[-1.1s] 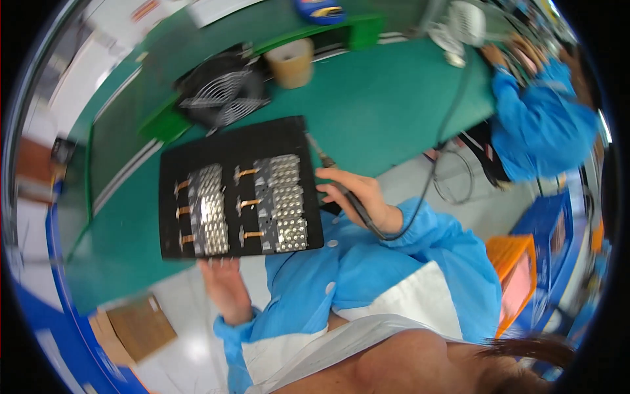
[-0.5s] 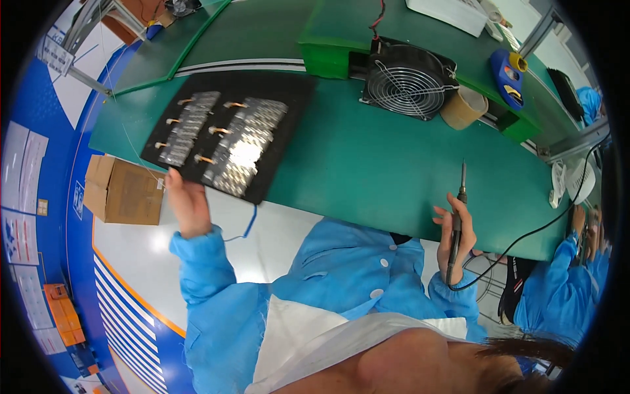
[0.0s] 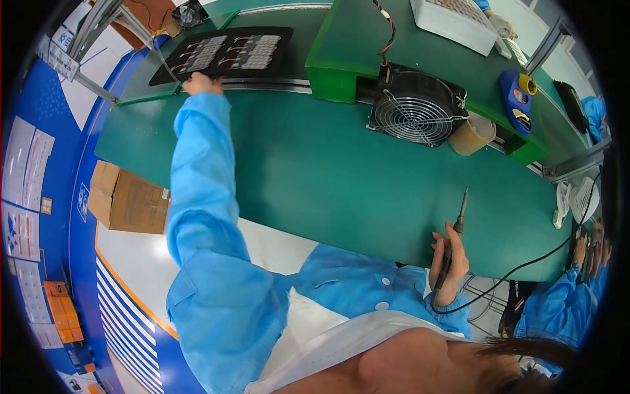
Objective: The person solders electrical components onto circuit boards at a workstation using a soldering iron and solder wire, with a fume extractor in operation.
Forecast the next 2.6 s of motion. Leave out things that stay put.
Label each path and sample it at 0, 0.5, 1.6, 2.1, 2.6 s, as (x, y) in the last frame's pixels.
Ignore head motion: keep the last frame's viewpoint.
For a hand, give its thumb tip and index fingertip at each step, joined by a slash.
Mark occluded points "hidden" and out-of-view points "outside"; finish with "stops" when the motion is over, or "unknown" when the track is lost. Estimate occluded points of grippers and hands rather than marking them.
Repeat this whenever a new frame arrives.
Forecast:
black tray of circuit boards: (226, 54) (291, 45) (302, 56) stops
soldering iron: (451, 246) (452, 243) (462, 224) (457, 228) (456, 230)
thin solder wire: (165, 64) (269, 57) (259, 65) (265, 69) (278, 81)
left hand: (196, 72)/(191, 73) (287, 61)/(288, 60) (291, 68)/(303, 78) (309, 87)/(322, 102) (331, 112)/(333, 136)

